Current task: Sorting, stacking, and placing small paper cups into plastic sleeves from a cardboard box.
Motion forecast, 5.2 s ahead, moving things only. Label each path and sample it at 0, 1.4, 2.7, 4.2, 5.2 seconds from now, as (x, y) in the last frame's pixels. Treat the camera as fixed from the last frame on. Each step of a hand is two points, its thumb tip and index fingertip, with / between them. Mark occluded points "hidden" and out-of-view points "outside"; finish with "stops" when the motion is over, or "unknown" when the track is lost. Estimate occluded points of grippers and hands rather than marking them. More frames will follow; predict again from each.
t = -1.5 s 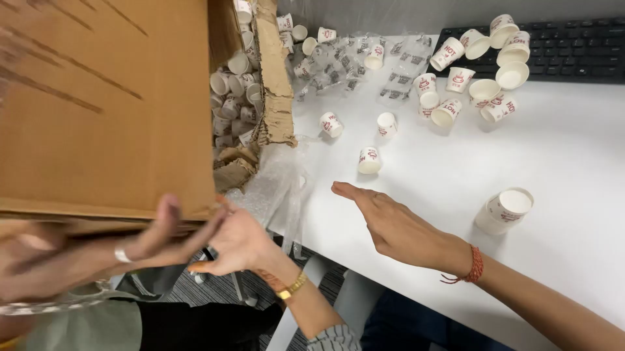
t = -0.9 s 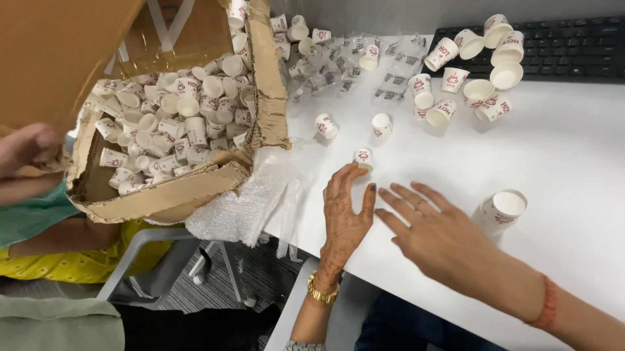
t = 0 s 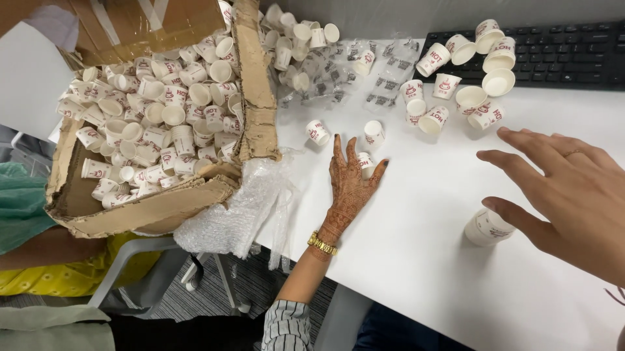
white paper cup with red print: (365, 164) (365, 164) (368, 169) (475, 195) (523, 227)
left hand: (386, 164)/(354, 138) (383, 165)/(354, 142) (380, 169)/(366, 154) (493, 214)/(469, 190) (461, 146)/(461, 114)
right hand: (490, 200)/(490, 153) (493, 209)/(497, 163) (502, 208)/(504, 167) (537, 215)/(553, 163) (551, 214)/(560, 161)

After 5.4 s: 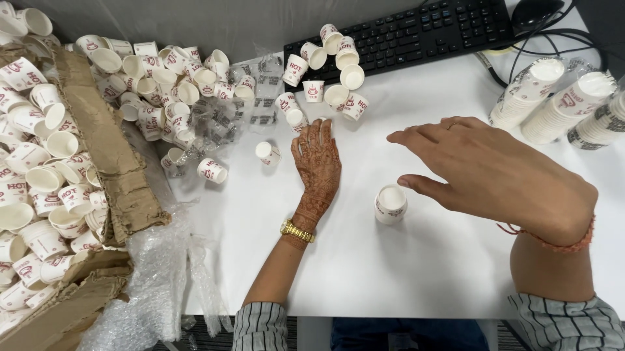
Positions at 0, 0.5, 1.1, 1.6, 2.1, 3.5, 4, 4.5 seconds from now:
white paper cup with red print: (320, 125) (334, 155) (387, 202) (387, 202) hidden hidden hidden hidden
white paper cup with red print: (267, 152) (267, 152) (267, 152) (273, 146) (396, 208) (382, 203) stops
clear printed plastic sleeve: (212, 127) (212, 127) (212, 127) (212, 127) (212, 127) (212, 127) (290, 125) (349, 167)
left hand: (333, 141)/(325, 119) (349, 156)/(328, 143) (390, 221)/(365, 179) (284, 144)/(264, 134) (415, 224)/(407, 190) (251, 144)/(228, 133) (277, 153)/(271, 153) (338, 172)/(332, 167)
right hand: (402, 183)/(394, 133) (404, 183)/(395, 136) (407, 184)/(396, 135) (406, 186)/(405, 134) (413, 185)/(404, 135) (410, 187)/(406, 137) (393, 163)/(383, 104) (375, 177)/(357, 132)

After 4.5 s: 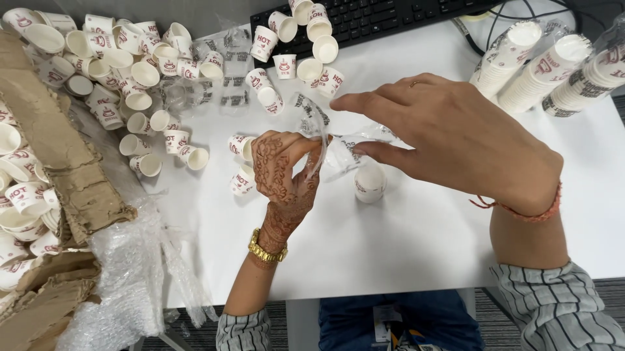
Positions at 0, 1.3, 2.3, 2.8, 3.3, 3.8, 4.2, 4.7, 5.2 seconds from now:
stack of white paper cups: (369, 183) (369, 183) (369, 183) (369, 183) (369, 183) (369, 183) (369, 183) (395, 175) (385, 158)
clear printed plastic sleeve: (332, 141) (399, 64) (402, 61) (381, 63) (319, 57) (352, 124) (385, 134) (397, 166) (374, 157)
clear printed plastic sleeve: (187, 98) (200, 117) (206, 101) stops
left hand: (320, 146)/(313, 140) (254, 138)/(256, 139) (373, 143)/(358, 104) (348, 119)/(335, 117) (353, 137)/(345, 131) (371, 179)/(372, 177) (367, 194)/(370, 192) (364, 193)/(369, 181) (371, 209)/(375, 199)
right hand: (360, 149)/(339, 99) (435, 73)/(426, 59) (414, 100)/(400, 93) (390, 179)/(441, 63) (407, 118)/(415, 89) (416, 164)/(414, 159) (409, 191)/(414, 184) (407, 198)/(414, 196) (387, 213)/(399, 181)

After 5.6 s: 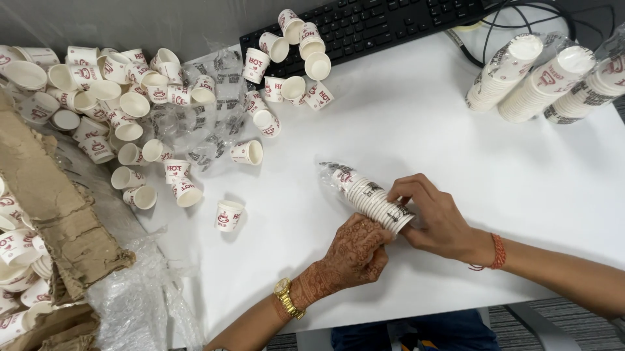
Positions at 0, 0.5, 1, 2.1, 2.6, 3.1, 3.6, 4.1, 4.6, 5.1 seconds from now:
stack of white paper cups: (371, 199) (383, 187) (383, 184) (391, 202) (388, 198) (388, 200) (379, 199) (370, 197) (368, 198) (364, 197)
clear printed plastic sleeve: (365, 195) (382, 185) (385, 186) (391, 208) (389, 205) (388, 205) (379, 202) (368, 197) (366, 198) (363, 196)
left hand: (378, 247)/(390, 240) (377, 241)/(381, 236) (397, 243)/(400, 234) (404, 273)/(404, 273) (407, 276)/(412, 270) (384, 258)/(390, 252) (388, 236)/(398, 210) (379, 228)/(379, 215) (382, 232)/(385, 216) (384, 240)/(389, 229)
right hand: (392, 219)/(393, 191) (403, 215)/(403, 195) (416, 208)/(413, 196) (398, 234)/(382, 197) (388, 231)/(395, 180) (386, 236)/(389, 191) (398, 241)/(382, 195) (402, 231)/(376, 208) (391, 239)/(377, 212) (392, 241)/(383, 216)

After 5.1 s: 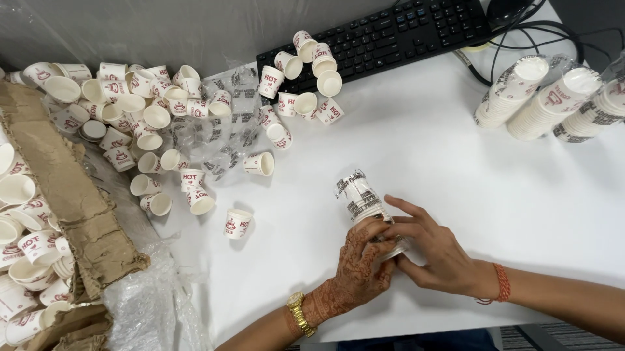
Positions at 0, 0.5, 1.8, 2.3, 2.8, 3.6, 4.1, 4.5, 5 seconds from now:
stack of white paper cups: (369, 212) (378, 210) outside (563, 156) stops
clear printed plastic sleeve: (369, 212) (376, 207) outside (562, 156) stops
white paper cup with red print: (236, 223) (236, 223) (236, 223) (236, 223) (256, 204) (352, 231) (356, 234) (359, 221) (359, 225)
white paper cup with red print: hidden hidden hidden hidden hidden (381, 203) (377, 224) hidden hidden
left hand: (390, 256)/(394, 244) (400, 266)/(409, 249) (395, 234)/(393, 204) (339, 203)/(322, 178) (268, 205)/(244, 194) (368, 240)/(344, 208) (375, 248)/(353, 218) (372, 233)/(357, 202) (372, 236)/(359, 209)
right hand: (397, 257)/(388, 231) (410, 244)/(392, 197) (612, 139)/outside (560, 159)/(618, 133) (516, 220)/(534, 203) (403, 199)/(392, 205) (382, 213)/(373, 191) (377, 236)/(370, 197) (380, 237)/(368, 203)

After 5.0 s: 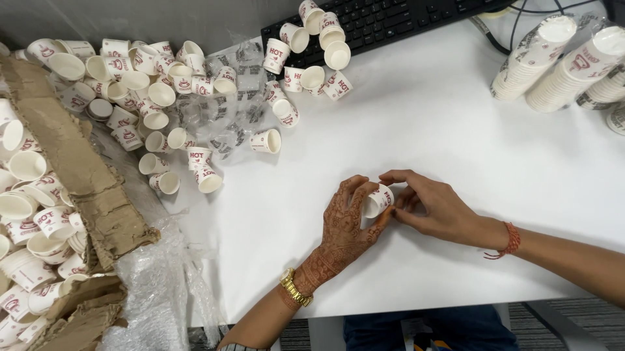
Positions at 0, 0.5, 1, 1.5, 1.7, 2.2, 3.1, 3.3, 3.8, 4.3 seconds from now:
white paper cup with red print: (378, 200) (370, 207) (373, 208) (365, 210) (366, 212) (378, 216) (378, 216) (378, 216) hidden hidden
white paper cup with red print: (266, 141) (266, 141) (266, 141) (266, 141) (276, 145) (302, 153) (351, 185) (338, 202) (380, 214) (380, 214)
white paper cup with red print: hidden hidden hidden hidden hidden hidden (375, 171) (389, 169) (390, 177) (377, 172)
left hand: (388, 213)/(376, 185) (391, 218)/(373, 190) (393, 223)/(373, 191) (365, 203)/(350, 178) (285, 161)/(270, 139) (315, 164)/(293, 144) (373, 197)/(352, 168) (362, 208)/(343, 186) (403, 232)/(385, 202) (395, 227)/(366, 173)
right hand: (395, 214)/(384, 179) (392, 227)/(373, 184) (386, 231)/(371, 184) (383, 223)/(373, 184) (380, 225)/(373, 188) (385, 228)/(380, 186) (393, 173)/(388, 174) (412, 159)/(399, 164) (408, 160)/(396, 169) (400, 173)/(389, 180)

